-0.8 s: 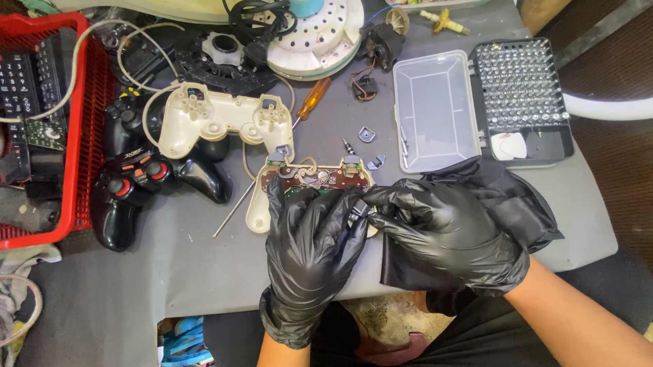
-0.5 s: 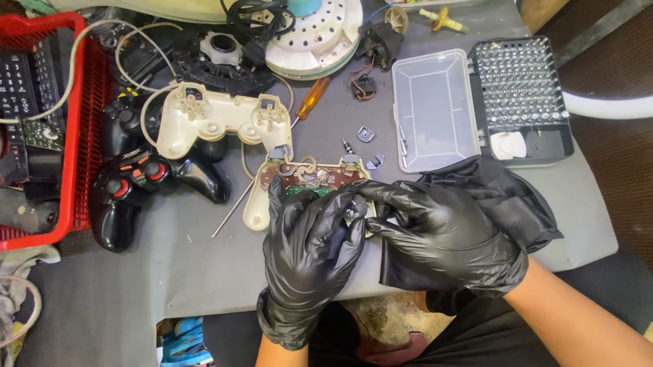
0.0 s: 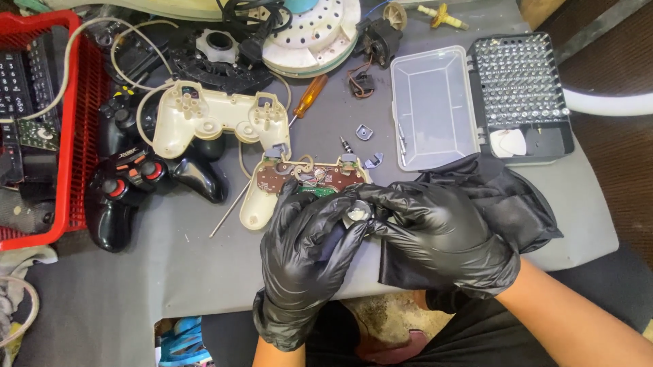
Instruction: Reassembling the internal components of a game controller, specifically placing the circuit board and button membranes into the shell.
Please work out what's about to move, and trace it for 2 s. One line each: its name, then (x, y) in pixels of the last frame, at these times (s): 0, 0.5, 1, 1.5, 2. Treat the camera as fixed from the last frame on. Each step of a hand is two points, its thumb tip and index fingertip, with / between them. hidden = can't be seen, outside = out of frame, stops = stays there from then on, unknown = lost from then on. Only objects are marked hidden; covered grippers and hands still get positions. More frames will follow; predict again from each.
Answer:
left hand: (368, 247)/(350, 208) (347, 219)/(346, 195) (350, 219)/(345, 198) (354, 230)/(345, 207) (367, 244)/(352, 205)

